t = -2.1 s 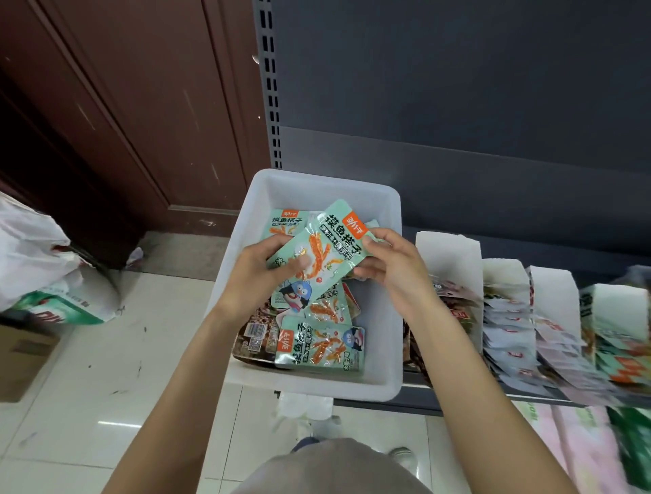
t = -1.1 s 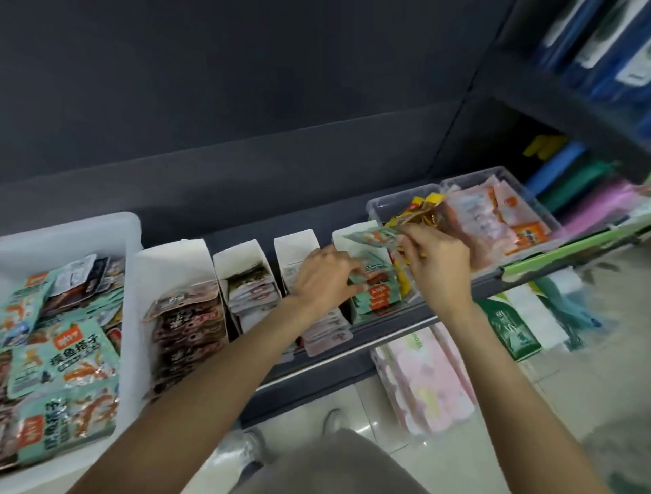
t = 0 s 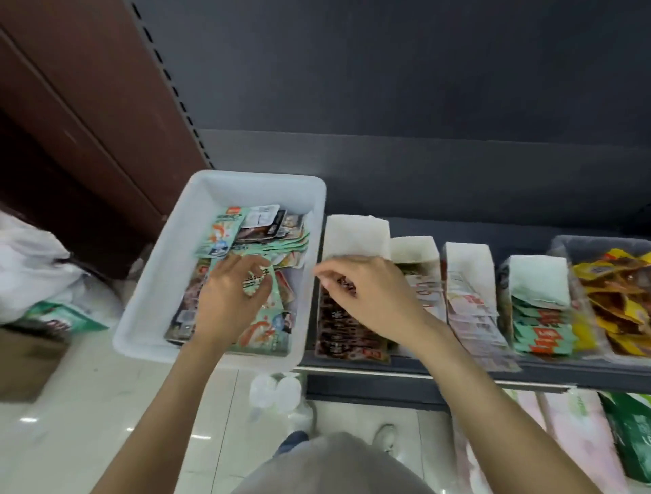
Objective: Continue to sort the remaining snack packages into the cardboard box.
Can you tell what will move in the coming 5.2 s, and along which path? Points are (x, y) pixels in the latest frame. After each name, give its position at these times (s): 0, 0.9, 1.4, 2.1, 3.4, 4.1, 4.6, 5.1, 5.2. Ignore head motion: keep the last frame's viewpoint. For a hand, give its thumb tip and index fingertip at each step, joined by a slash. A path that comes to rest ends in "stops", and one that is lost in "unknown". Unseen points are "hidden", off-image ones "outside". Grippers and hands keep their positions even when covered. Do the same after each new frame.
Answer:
mint green snack packet: (259, 334) (237, 314) (282, 258) (605, 283) hidden hidden hidden hidden hidden
mint green snack packet: (269, 292) (269, 292) (269, 292) (269, 292) (255, 293) (252, 273) (384, 264) (628, 262) (587, 265)
left hand: (269, 274)/(266, 267) (217, 293)/(213, 281) (264, 278)/(268, 266) (538, 307)/(534, 282) (234, 283)/(228, 271) (241, 272)/(239, 258) (379, 271)/(382, 255) (527, 282)/(533, 274) (529, 290)/(534, 281)
right hand: (322, 274)/(311, 269) (239, 313)/(246, 298) (296, 251)/(325, 217) outside (267, 271)/(256, 263) (260, 242)/(260, 229) (417, 263)/(422, 240) outside (632, 270)/(627, 261)

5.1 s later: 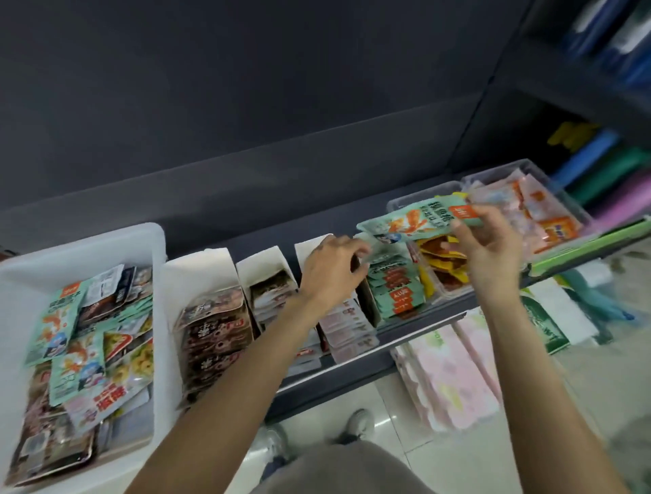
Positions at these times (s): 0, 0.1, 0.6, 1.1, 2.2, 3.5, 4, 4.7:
mint green snack packet: (419, 219) (399, 229) (379, 260) hidden hidden hidden hidden hidden
mint green snack packet: (77, 367) (77, 367) (77, 367) (77, 367) (112, 354) (401, 221) (387, 253) hidden
left hand: (366, 259)/(370, 249) (372, 265)/(376, 254) (354, 265)/(360, 256) (81, 387)/(71, 365) (107, 353)/(110, 337) (388, 278)/(382, 255) (376, 262)/(371, 249) (77, 410)/(68, 379)
right hand: (453, 220)/(454, 210) (431, 221)/(425, 215) (395, 246)/(376, 224) (100, 359)/(82, 357) (110, 321)/(97, 285) (412, 209)/(417, 203) (398, 239)/(385, 225) (94, 377)/(86, 373)

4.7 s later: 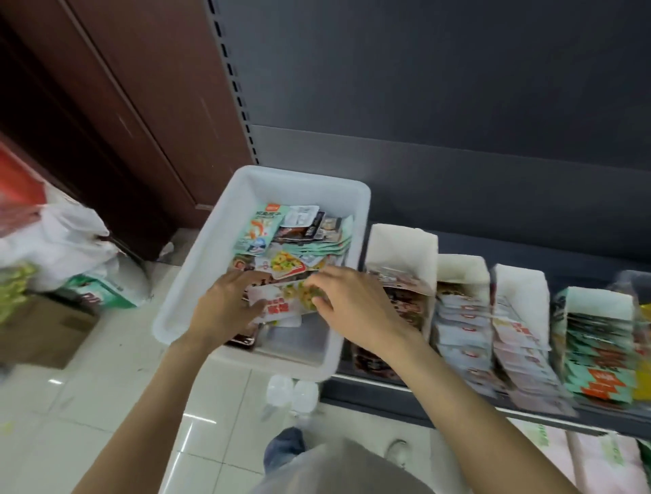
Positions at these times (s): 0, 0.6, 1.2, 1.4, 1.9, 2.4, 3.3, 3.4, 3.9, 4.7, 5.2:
white and pink snack packet: (285, 300) (270, 302) (352, 284) (445, 281) (526, 306) hidden hidden hidden hidden hidden hidden
white and pink snack packet: (283, 265) (283, 265) (283, 265) (283, 265) (283, 265) (283, 265) (283, 265) (277, 260) (279, 247) (571, 294) (549, 299)
left hand: (262, 303)/(265, 277) (263, 285)/(261, 252) (323, 284)/(330, 274) (392, 269)/(400, 240) (459, 306)/(471, 293) (436, 283)/(441, 275) (266, 277)/(270, 254) (266, 273)/(270, 256) (272, 239)/(286, 236) (551, 287)/(562, 279) (535, 294)/(532, 294)
right hand: (313, 289)/(302, 282) (275, 293)/(283, 284) (363, 283)/(370, 262) (483, 294)/(482, 284) (565, 319)/(550, 299) (516, 297)/(493, 273) (296, 265)/(286, 253) (293, 260)/(283, 252) (292, 284)/(291, 285) (645, 314)/(622, 291) (609, 316)/(592, 294)

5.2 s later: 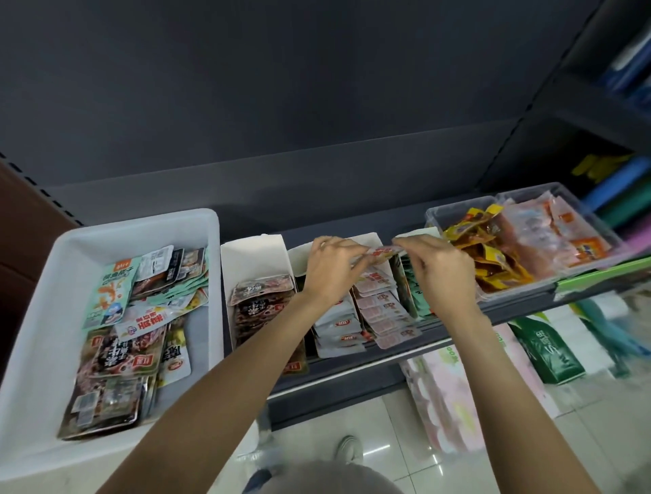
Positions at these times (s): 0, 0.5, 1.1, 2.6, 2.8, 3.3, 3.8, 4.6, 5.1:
dark brown snack packet: (127, 351) (127, 351) (128, 356) (181, 292) (231, 230) (249, 270) (244, 287) hidden hidden
white and pink snack packet: (153, 317) (153, 317) (153, 317) (153, 317) (153, 317) (153, 317) (172, 325) (187, 278) (250, 281)
left hand: (369, 253)/(369, 253) (315, 263)/(321, 251) (119, 354)/(98, 335) (150, 311)/(149, 292) (188, 252)/(192, 244) (225, 277)/(227, 267) (129, 336)/(130, 316) (131, 318)/(131, 298) (208, 306)/(218, 298)
right hand: (415, 249)/(398, 238) (355, 261)/(331, 241) (142, 344)/(159, 336) (204, 275)/(198, 259) (249, 226)/(240, 223) (275, 260)/(269, 256) (165, 329)/(148, 317) (133, 290)/(160, 251) (260, 257)/(255, 268)

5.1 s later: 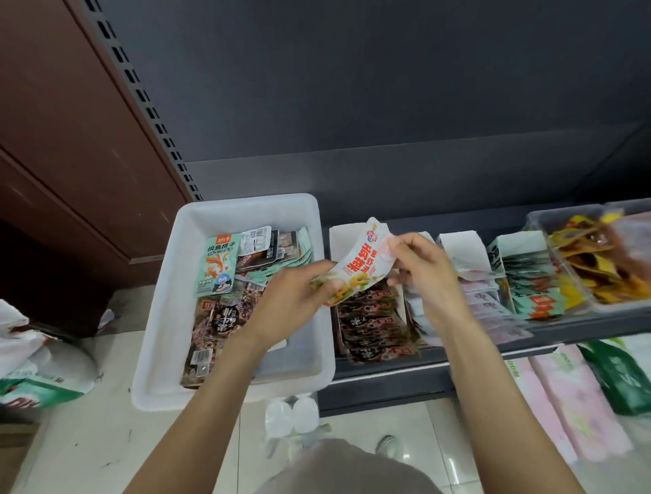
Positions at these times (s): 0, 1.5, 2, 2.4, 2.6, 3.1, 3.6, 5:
dark brown snack packet: (231, 314) (231, 314) (233, 311) (233, 273) (250, 271) (340, 241) (363, 240) (355, 252)
dark brown snack packet: hidden hidden hidden (208, 345) (208, 345) (208, 345) (208, 345) (247, 305)
left hand: (341, 280)/(344, 275) (251, 308)/(247, 291) (240, 344)/(228, 304) (204, 283)/(223, 280) (240, 276)/(244, 274) (303, 238)/(313, 243) (339, 242)/(340, 235) (230, 290)/(241, 282)
right hand: (391, 240)/(387, 250) (293, 304)/(277, 302) (247, 315)/(255, 314) (270, 292)/(273, 265) (287, 288)/(287, 256) (370, 239)/(357, 226) (375, 222)/(361, 216) (258, 288)/(275, 257)

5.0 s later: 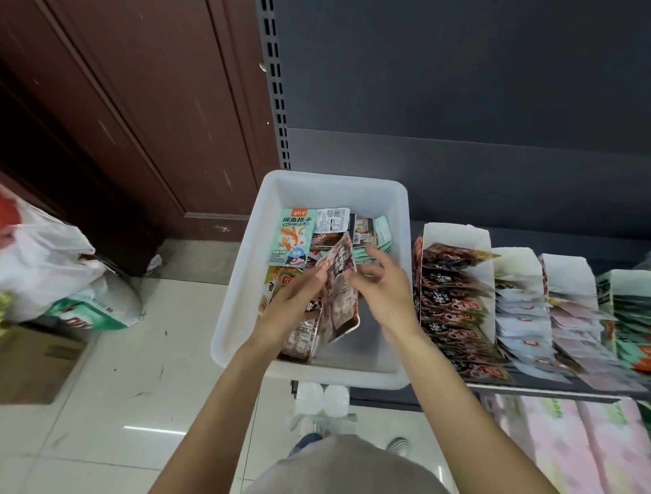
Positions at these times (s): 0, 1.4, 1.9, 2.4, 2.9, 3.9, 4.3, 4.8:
dark brown snack packet: (341, 287) (457, 246) (457, 243) hidden hidden hidden hidden hidden
dark brown snack packet: (303, 331) (303, 331) (304, 310) (318, 284) (375, 255) (473, 229) (460, 234) (460, 234)
left hand: (324, 269)/(327, 262) (445, 242)/(451, 232) (296, 301)/(286, 261) (317, 304)/(308, 258) (341, 253)/(347, 249) (436, 225)/(445, 212) (419, 227)/(431, 214) (292, 300)/(296, 274)
right hand: (345, 271)/(363, 243) (489, 246)/(482, 245) (315, 289)/(308, 273) (340, 269)/(338, 260) (412, 222)/(400, 217) (505, 219)/(502, 223) (491, 230)/(476, 222) (319, 298)/(322, 301)

